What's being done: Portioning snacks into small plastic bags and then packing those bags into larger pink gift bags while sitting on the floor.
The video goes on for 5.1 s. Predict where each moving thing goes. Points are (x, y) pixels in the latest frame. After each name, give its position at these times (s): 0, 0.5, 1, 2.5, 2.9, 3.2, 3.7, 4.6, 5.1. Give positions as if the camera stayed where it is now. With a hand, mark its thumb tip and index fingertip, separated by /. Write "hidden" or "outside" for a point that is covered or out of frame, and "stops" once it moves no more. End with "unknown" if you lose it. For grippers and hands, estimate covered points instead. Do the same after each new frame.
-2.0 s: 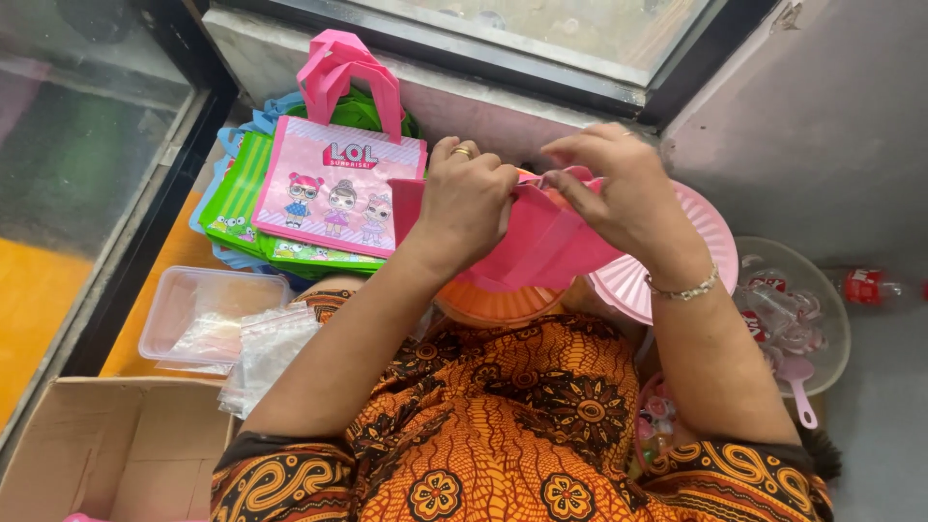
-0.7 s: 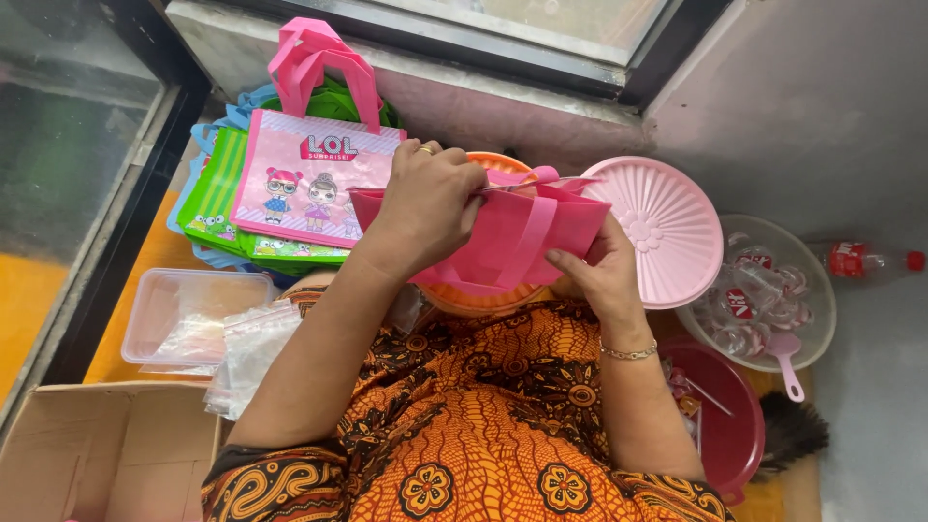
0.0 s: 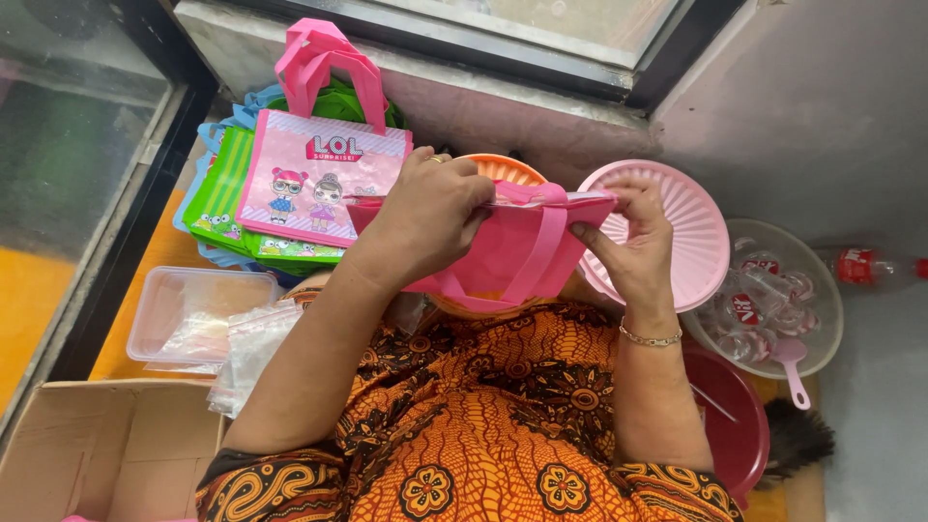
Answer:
pink LOL gift bag: (500, 246) (474, 245) (487, 243) (490, 217) (488, 224) (499, 225) (497, 230) stops
left hand: (485, 214)/(483, 209) (344, 168)/(311, 147) (418, 255)/(419, 241) (420, 205)/(421, 191) (409, 213)/(406, 206) (452, 232)/(432, 194) (421, 81)/(432, 93) (395, 339)/(414, 197) (415, 241)/(416, 216)
right hand: (566, 227)/(592, 196) (570, 215)/(600, 210) (578, 214)/(605, 213) (566, 174)/(578, 159) (570, 163)/(582, 160) (577, 172)/(587, 168) (582, 181)/(587, 171) (660, 308)/(679, 288) (755, 518)/outside

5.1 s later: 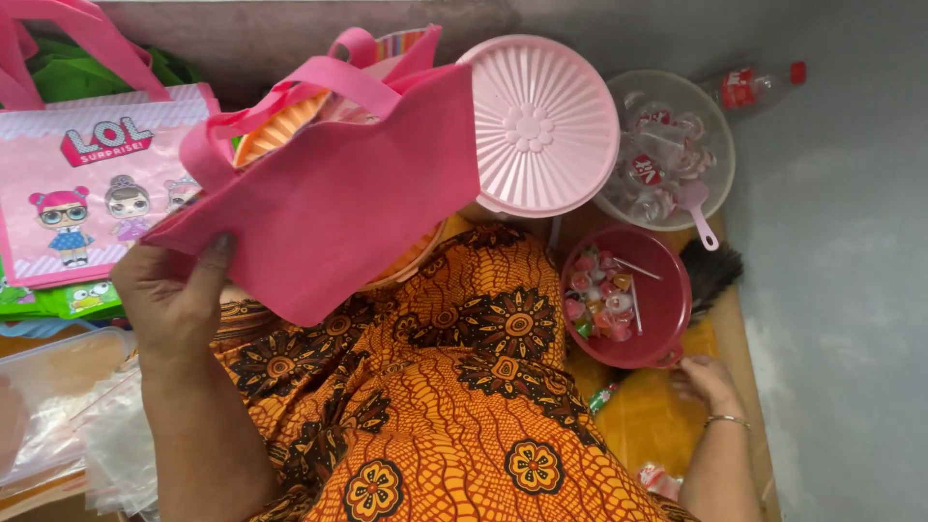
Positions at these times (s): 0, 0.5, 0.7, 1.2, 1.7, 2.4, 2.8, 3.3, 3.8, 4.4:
pink LOL gift bag: (336, 196) (356, 191) (358, 192) (292, 222) (286, 194) (265, 171) (285, 162) (291, 152) (311, 121) (268, 109)
feather duster: (702, 297) (729, 332) (774, 315) (325, 180) (347, 181) (365, 213) (405, 198) (427, 194) (480, 201) (390, 201)
left hand: (224, 244)/(208, 212) (269, 247)/(254, 205) (256, 219)/(267, 191) (190, 242)/(274, 250) (208, 259)/(278, 257) (252, 236)/(252, 208) (233, 208)/(237, 191) (230, 155)/(215, 108) (223, 40)/(226, 28) (218, 33)/outside
right hand: (676, 355)/(677, 368) (691, 374)/(681, 374) (696, 362)/(698, 365) (442, 275)/(414, 235) (453, 280)/(429, 241) (440, 295)/(418, 256) (465, 261)/(453, 225) (480, 271)/(477, 233) (523, 273)/(522, 240) (444, 252)/(432, 218)

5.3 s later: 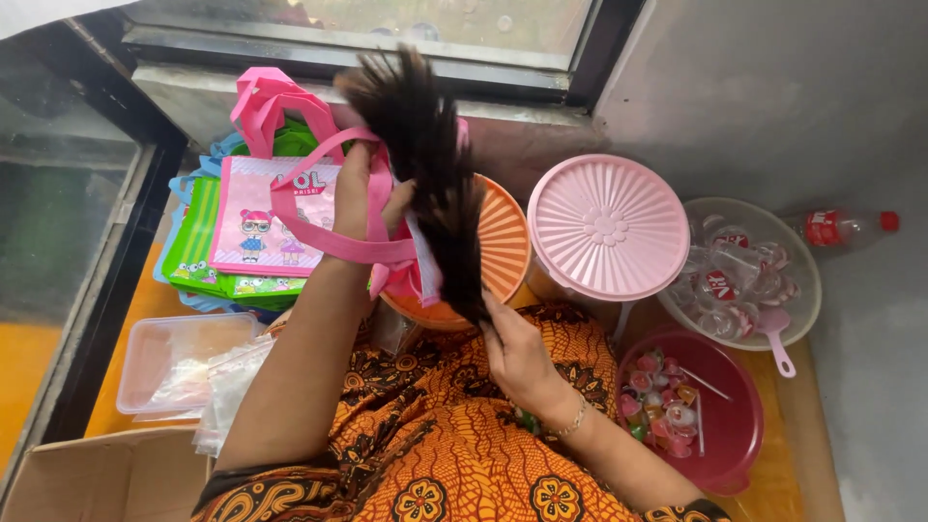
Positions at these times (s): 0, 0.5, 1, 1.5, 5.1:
pink LOL gift bag: (413, 218) (384, 207) (395, 194) (402, 192) hidden
feather duster: (447, 225) (442, 235) (650, 244) (827, 413) (813, 438)
left hand: (413, 189)/(391, 142) (411, 204)/(379, 174) (410, 210)/(327, 191) (386, 222)/(388, 205) (332, 432)/(322, 395)
right hand: (481, 316)/(470, 280) (486, 329)/(476, 292) (635, 344)/(648, 317) (790, 475)/(809, 463) unknown

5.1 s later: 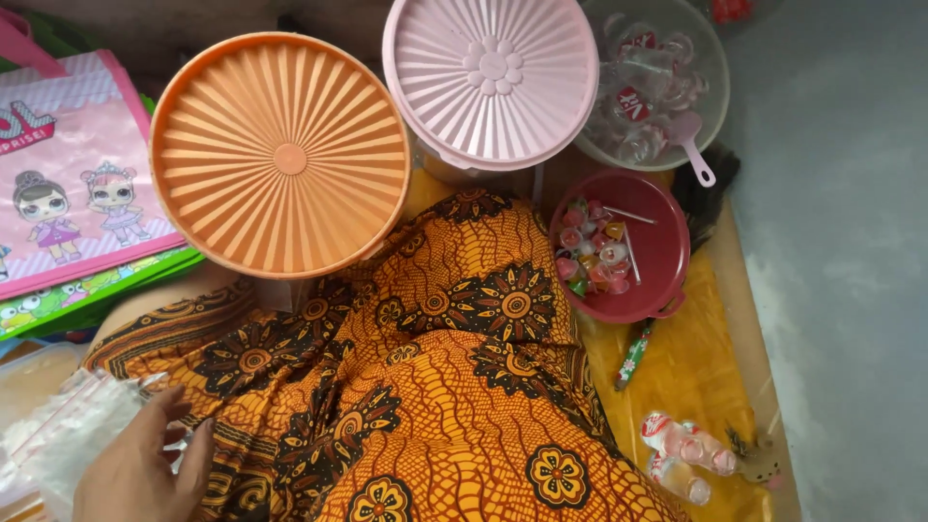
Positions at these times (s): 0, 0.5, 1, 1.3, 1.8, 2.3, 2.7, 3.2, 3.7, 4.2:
clear plastic water cup: hidden (640, 400) (703, 127) stops
clear plastic water cup: (693, 444) (693, 444) (693, 444) (693, 444) (715, 426) (706, 383) (731, 196) (636, 143) stops
clear plastic water cup: (679, 479) (679, 479) (679, 479) (679, 479) (679, 479) (679, 479) (680, 471) (681, 463) (682, 457) (751, 231)
left hand: (207, 434)/(176, 398) (290, 379)/(269, 335) (301, 351)/(285, 314) (317, 345)/(304, 312) (331, 355)/(320, 320) (335, 354)/(324, 323) (332, 355)/(320, 330) (325, 359)/(313, 332) stops

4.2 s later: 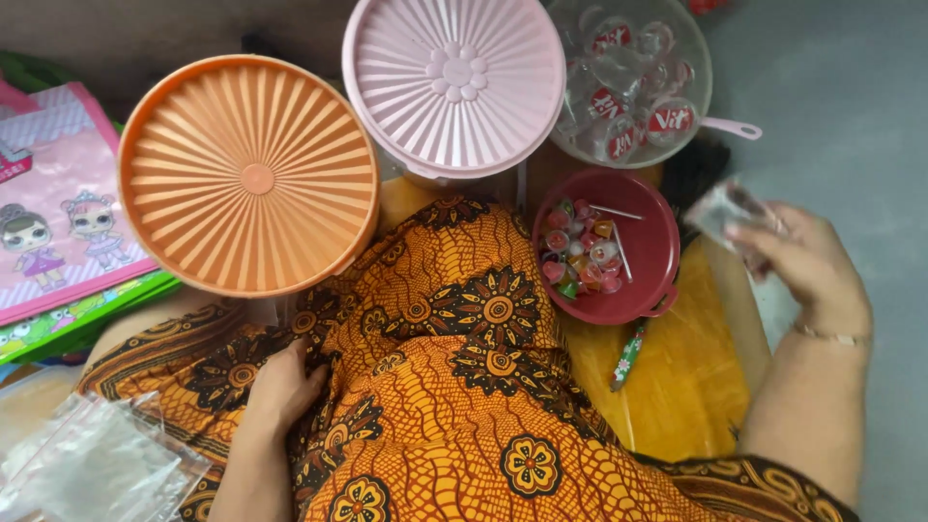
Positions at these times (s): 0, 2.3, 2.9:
clear plastic water cup: (732, 220) (619, 87) (619, 87)
right hand: (736, 235)/(742, 228) (690, 510)/(689, 507) (847, 422)/(836, 420)

